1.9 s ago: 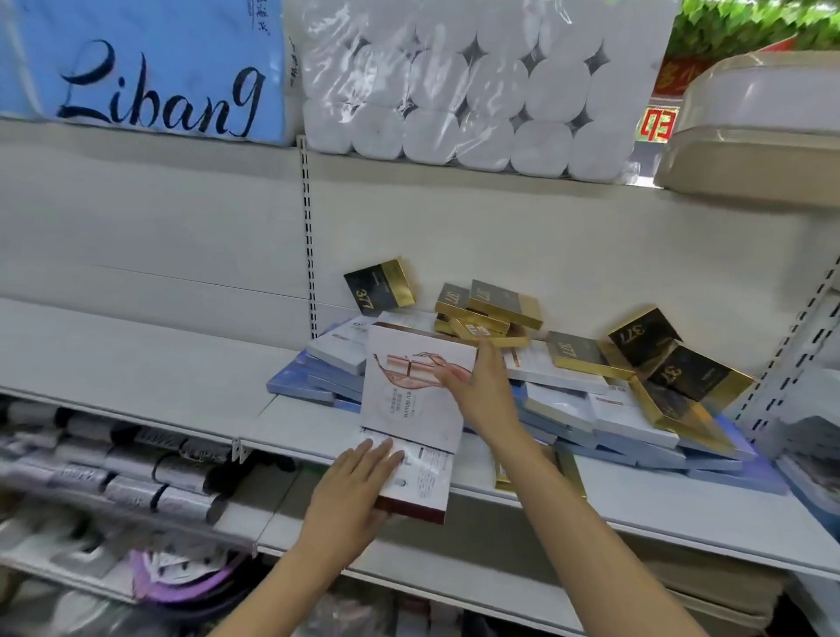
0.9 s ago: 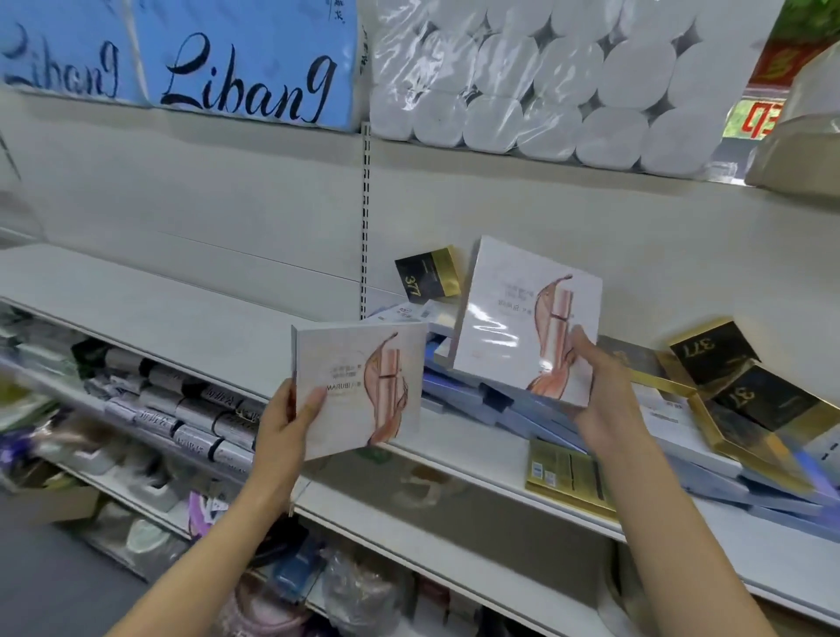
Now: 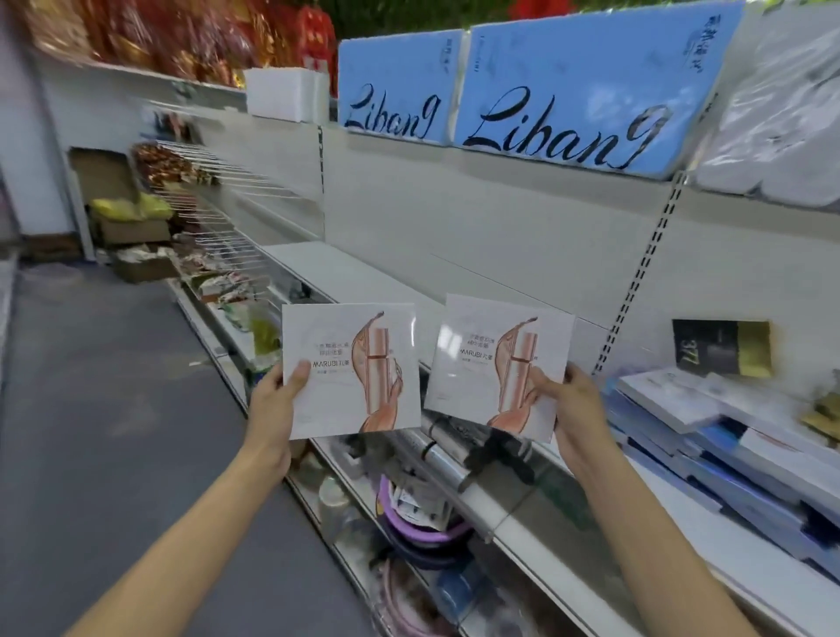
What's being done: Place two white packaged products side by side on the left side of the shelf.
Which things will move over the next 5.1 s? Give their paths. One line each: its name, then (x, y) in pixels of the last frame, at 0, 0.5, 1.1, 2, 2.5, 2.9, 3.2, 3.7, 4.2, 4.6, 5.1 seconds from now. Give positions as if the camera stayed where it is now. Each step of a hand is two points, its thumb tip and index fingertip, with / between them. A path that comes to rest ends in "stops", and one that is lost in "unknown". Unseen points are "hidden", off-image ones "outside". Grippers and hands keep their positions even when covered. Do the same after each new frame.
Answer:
white cosmetics box: (501, 368) (356, 320) (314, 263) (267, 237) (299, 228) (330, 230) (331, 222) (331, 234) (319, 231) (310, 221) (316, 228)
white cosmetics box: (352, 369) (222, 324) (216, 255) (189, 229) (233, 217) (279, 220) (303, 223) (329, 232) (327, 227) (327, 205) (327, 206)
left hand: (306, 362)/(311, 355) (186, 322)/(199, 322) (185, 261)/(193, 264) (171, 229)/(178, 232) (217, 215)/(223, 219) (266, 215)/(271, 222) (292, 216)/(298, 220) (318, 221)/(324, 223) (317, 220)/(323, 223) (300, 216)/(313, 217) (307, 229)/(314, 221)
right hand: (529, 373)/(533, 361) (385, 310)/(386, 310) (332, 255)/(331, 255) (282, 231)/(286, 232) (313, 225)/(314, 226) (343, 228)/(345, 229) (335, 216)/(350, 227) (338, 233)/(343, 233) (325, 229)/(331, 231) (319, 220)/(325, 221) (322, 224)/(333, 219)

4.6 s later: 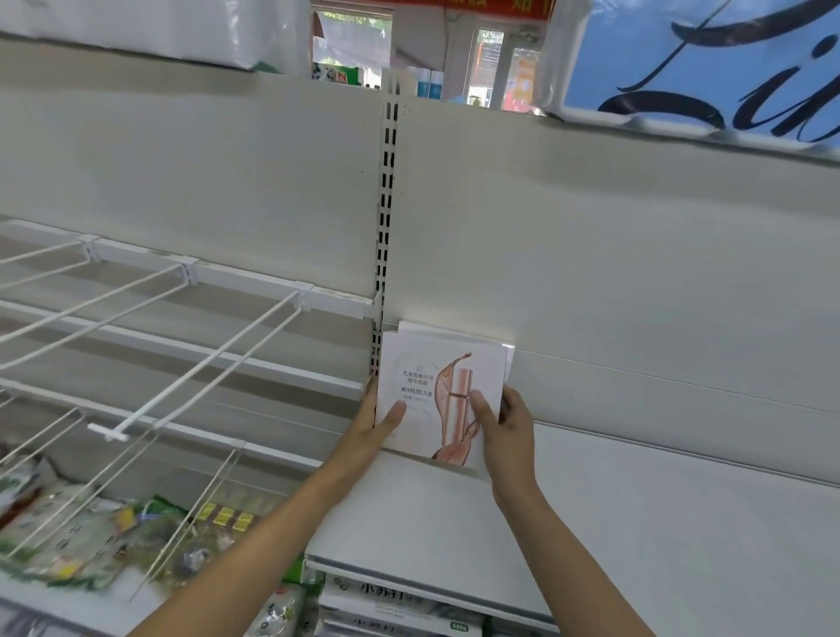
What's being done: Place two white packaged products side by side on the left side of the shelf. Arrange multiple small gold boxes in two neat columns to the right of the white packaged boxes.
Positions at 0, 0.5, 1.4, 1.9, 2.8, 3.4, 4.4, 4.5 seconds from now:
left hand: (408, 399)/(398, 369) (405, 411)/(390, 371) (469, 412)/(481, 383) outside outside outside outside outside
right hand: (476, 392)/(481, 385) (481, 398)/(496, 369) (582, 420)/(585, 391) outside outside outside outside outside

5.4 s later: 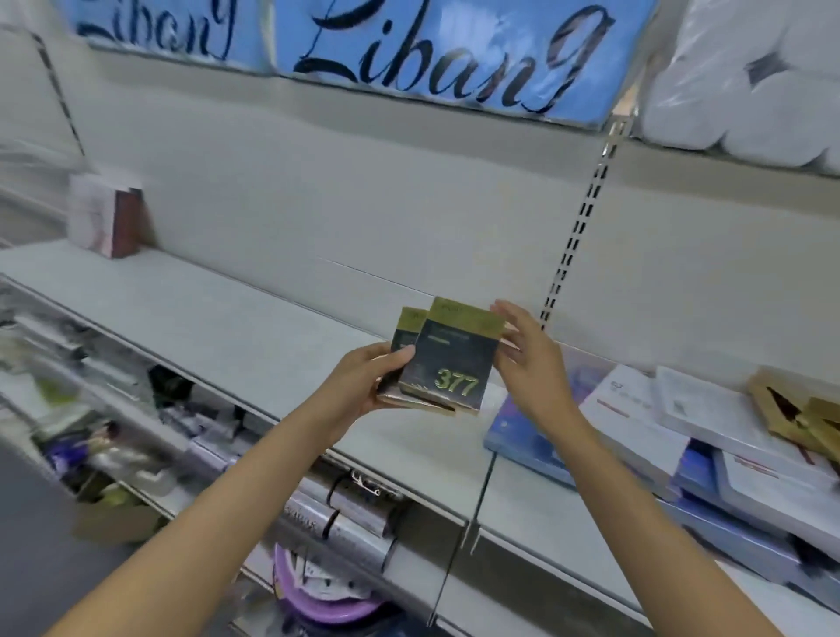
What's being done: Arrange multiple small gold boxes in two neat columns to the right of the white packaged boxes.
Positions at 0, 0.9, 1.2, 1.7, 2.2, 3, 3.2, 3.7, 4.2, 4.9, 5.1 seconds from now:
gold and black 377 box: (403, 352) (72, 307) (69, 274) (121, 247) (171, 244) stops
gold and black 377 box: (453, 353) (141, 298) (162, 266) (183, 251) (193, 255) (210, 255) stops
left hand: (412, 352)/(420, 357) (48, 315)/(62, 308) (42, 280)/(48, 275) (99, 248)/(109, 243) (150, 239)/(161, 240) (152, 245)/(158, 234) (149, 245)/(152, 226) (142, 233)/(156, 220) (199, 308)/(221, 287) (481, 518)/(513, 486) (621, 537)/(654, 506)
right hand: (494, 348)/(490, 310) (144, 300)/(141, 292) (165, 266)/(163, 257) (188, 253)/(181, 242) (196, 255)/(199, 247) (214, 258)/(219, 252) (214, 261)/(223, 255) (188, 255)/(198, 242) (228, 325)/(252, 304) (515, 577)/(561, 544) (663, 614)/(707, 584)

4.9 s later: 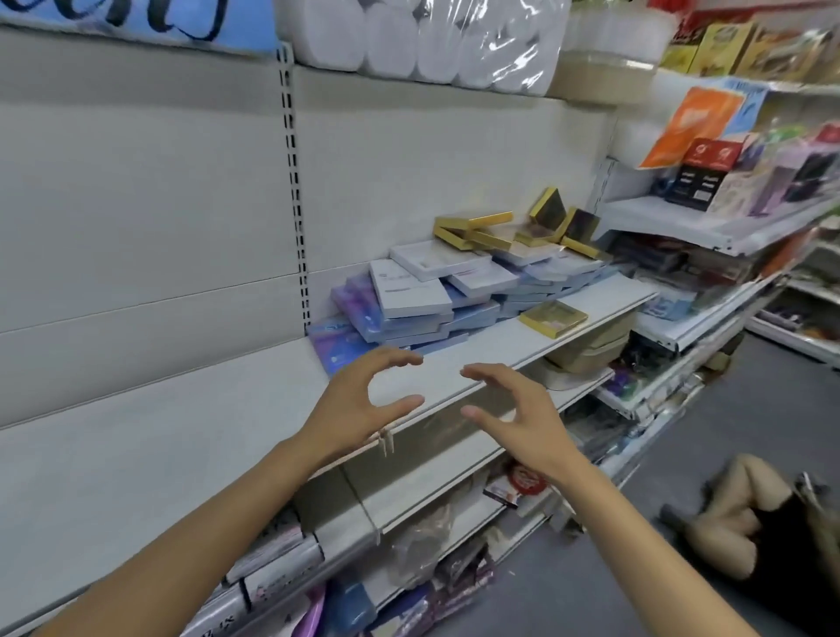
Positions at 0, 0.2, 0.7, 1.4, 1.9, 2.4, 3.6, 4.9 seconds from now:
gold and black 377 box: (472, 221) (472, 221) (483, 218) (444, 205) (429, 252) (395, 288) outside outside
gold and black 377 box: (490, 239) (490, 239) (490, 239) (489, 232) (476, 231) (420, 288) outside outside
left hand: (424, 398)/(423, 364) (475, 342)/(475, 314) (492, 236)/(491, 201) (456, 215)/(460, 200) (452, 262)/(434, 252) (427, 301)/(405, 278) outside outside
right hand: (462, 407)/(464, 369) (506, 359)/(507, 332) (553, 292)/(548, 276) (507, 228)/(509, 228) (502, 228)/(497, 214) (427, 268)/(416, 291) outside outside

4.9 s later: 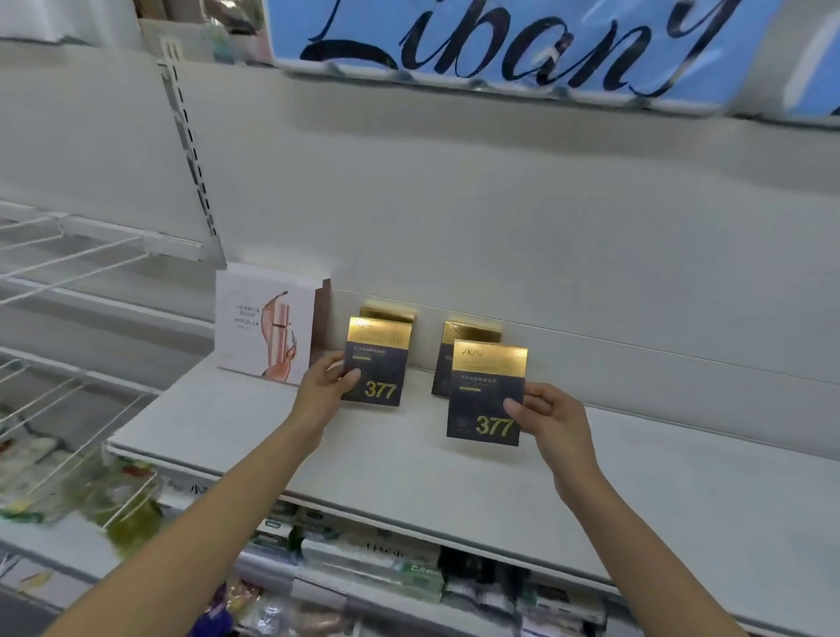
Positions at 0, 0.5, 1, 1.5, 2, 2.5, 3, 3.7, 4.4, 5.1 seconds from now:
gold and black 377 box: (375, 361) (385, 365) (384, 357) (383, 359) (385, 358) (380, 354) (376, 344) stops
gold and black 377 box: (487, 393) (496, 394) (475, 381) (471, 379) (468, 373) (465, 372) (455, 356) stops
left hand: (357, 369)/(353, 356) (377, 371)/(359, 332) (373, 362)/(367, 342) (373, 362)/(366, 342) (373, 362)/(366, 342) (364, 357)/(351, 322) (572, 425)/(582, 386) outside outside outside
right hand: (509, 402)/(508, 387) (512, 402)/(515, 389) (490, 388)/(494, 376) (477, 381)/(501, 360) (470, 368)/(481, 355) (484, 373)/(505, 353) (620, 437)/(628, 403) outside outside outside

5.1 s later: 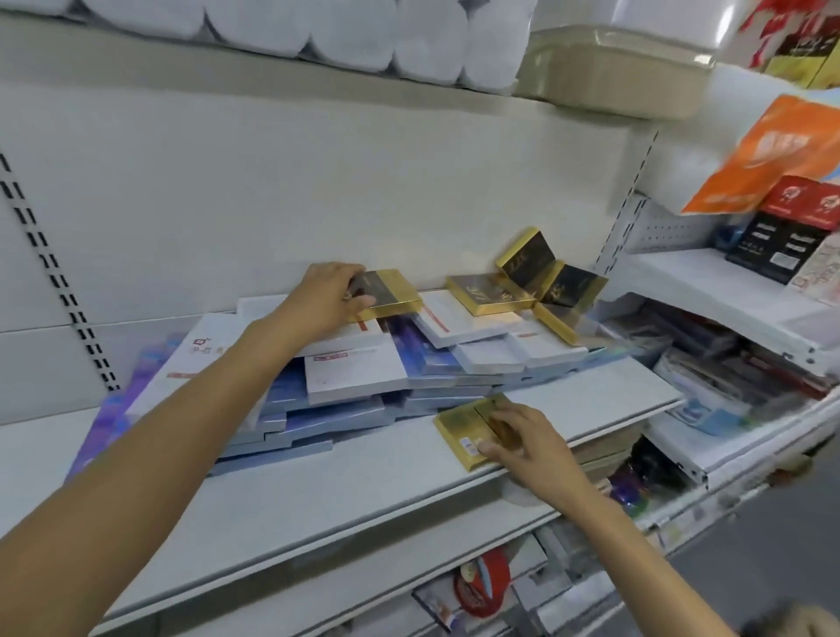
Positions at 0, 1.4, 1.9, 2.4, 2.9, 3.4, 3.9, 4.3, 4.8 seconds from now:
gold and black 377 box: (382, 294) (106, 441) outside hidden hidden hidden hidden hidden hidden
gold and black 377 box: (475, 429) (299, 438) outside hidden hidden hidden hidden hidden hidden
left hand: (371, 301)/(356, 300) (66, 466)/(86, 453) outside unknown
right hand: (480, 447)/(487, 415) (308, 394)/(312, 359) outside unknown

